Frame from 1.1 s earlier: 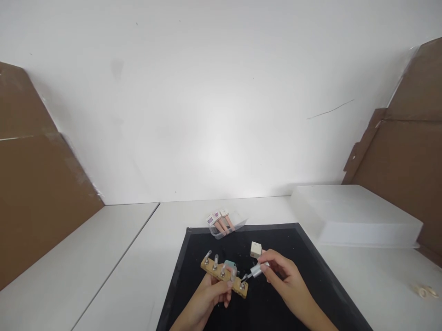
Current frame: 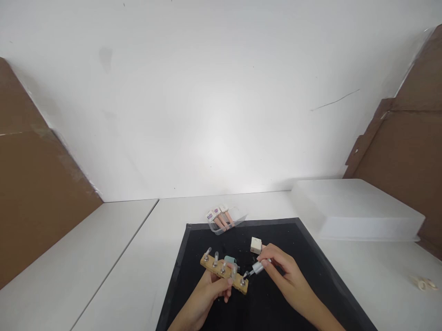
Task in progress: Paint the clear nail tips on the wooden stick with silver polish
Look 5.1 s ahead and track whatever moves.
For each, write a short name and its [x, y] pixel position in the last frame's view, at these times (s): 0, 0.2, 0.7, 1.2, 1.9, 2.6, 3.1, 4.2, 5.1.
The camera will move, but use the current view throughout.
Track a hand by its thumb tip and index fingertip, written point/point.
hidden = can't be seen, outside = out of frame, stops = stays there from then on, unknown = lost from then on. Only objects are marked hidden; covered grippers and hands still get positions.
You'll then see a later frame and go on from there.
silver nail polish brush cap: [260, 266] [257, 266] [269, 255] [267, 254] [260, 269] [261, 264] [260, 268] [267, 256] [265, 261]
right hand: [262, 258]/[258, 267] [261, 260]/[256, 267] [274, 243]/[266, 252] [263, 253]/[262, 252] [258, 271]/[254, 272] [257, 265]/[253, 264] [257, 272]/[254, 270] [264, 257]/[260, 256] [263, 262]/[259, 259]

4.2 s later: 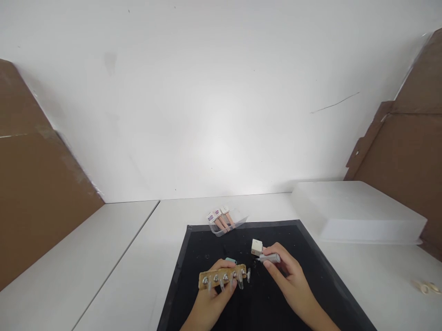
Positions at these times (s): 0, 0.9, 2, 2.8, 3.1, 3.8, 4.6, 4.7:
wooden stick with clear nail tips: [222, 277] [222, 271] [223, 273] [224, 276] [226, 275] [231, 281] stops
silver nail polish brush cap: [269, 258] [266, 264] [263, 261] [267, 260] [263, 273] [260, 274] [259, 280] [259, 279]
left hand: [236, 279]/[235, 269] [234, 275]/[232, 266] [232, 278]/[231, 268] [236, 284]/[234, 274] [239, 282]/[236, 272] [244, 291]/[242, 280] stops
right hand: [265, 260]/[261, 258] [264, 265]/[260, 261] [261, 262]/[258, 258] [264, 260]/[260, 259] [261, 273]/[257, 272] [257, 276]/[252, 271] [256, 286]/[251, 282] [257, 283]/[250, 279]

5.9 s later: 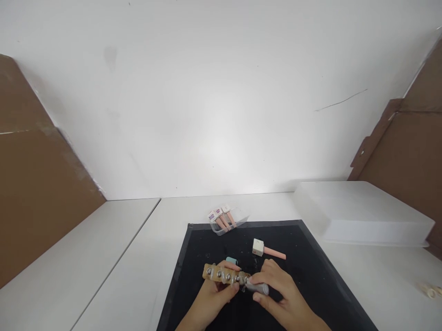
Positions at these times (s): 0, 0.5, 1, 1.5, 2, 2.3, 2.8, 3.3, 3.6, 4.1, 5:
left hand: [240, 283]/[238, 272] [241, 286]/[239, 274] [241, 286]/[239, 275] [242, 287]/[239, 274] [242, 286]/[239, 274] [241, 285]/[239, 273] [243, 287]/[240, 275] [242, 288]/[239, 276] [242, 289]/[239, 277] [243, 290]/[240, 276] [245, 296]/[241, 282]
right hand: [253, 294]/[249, 288] [257, 294]/[251, 286] [257, 285]/[250, 278] [255, 292]/[249, 284] [255, 289]/[249, 284] [256, 290]/[251, 286] [257, 291]/[249, 285] [257, 287]/[249, 283] [259, 289]/[250, 284] [261, 293]/[251, 289] [259, 284]/[251, 280]

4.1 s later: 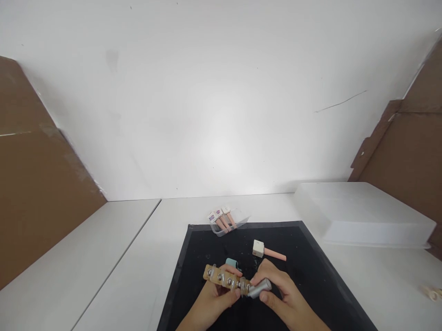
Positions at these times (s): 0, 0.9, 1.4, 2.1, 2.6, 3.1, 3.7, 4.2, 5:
silver nail polish brush cap: [260, 289] [260, 281] [259, 287] [261, 277] [262, 280] [262, 288] [259, 283] [259, 283] [261, 287]
right hand: [260, 293]/[251, 289] [258, 284]/[251, 280] [259, 291]/[251, 285] [258, 284]/[251, 276] [260, 286]/[252, 276] [259, 291]/[251, 281] [255, 288]/[247, 277] [256, 288]/[247, 279] [261, 293]/[250, 278]

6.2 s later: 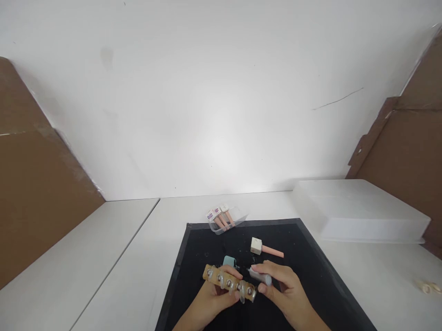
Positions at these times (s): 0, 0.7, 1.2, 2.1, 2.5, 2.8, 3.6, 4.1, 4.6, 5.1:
silver nail polish brush cap: [260, 276] [260, 286] [259, 275] [258, 284] [262, 284] [260, 272] [260, 291] [259, 289] [260, 289] [257, 287]
right hand: [258, 286]/[249, 272] [263, 293]/[249, 277] [258, 285]/[247, 271] [259, 291]/[248, 273] [265, 288]/[252, 272] [261, 282]/[252, 268] [264, 298]/[249, 281] [263, 299]/[249, 281] [264, 294]/[250, 278] [258, 295]/[246, 277]

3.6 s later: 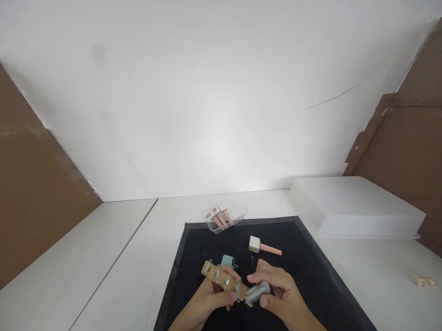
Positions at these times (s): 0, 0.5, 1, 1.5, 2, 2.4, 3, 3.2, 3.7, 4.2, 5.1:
silver nail polish brush cap: [258, 292] [257, 290] [258, 290] [255, 287] [259, 276] [257, 281] [258, 276] [260, 278] [259, 272] [255, 284] [254, 282]
right hand: [262, 300]/[247, 282] [262, 300]/[246, 281] [262, 296]/[247, 279] [256, 296]/[243, 278] [259, 282]/[250, 268] [257, 286]/[246, 273] [259, 282]/[250, 268] [263, 281]/[251, 268] [260, 273]/[251, 262] [257, 288]/[247, 281] [255, 289]/[244, 276]

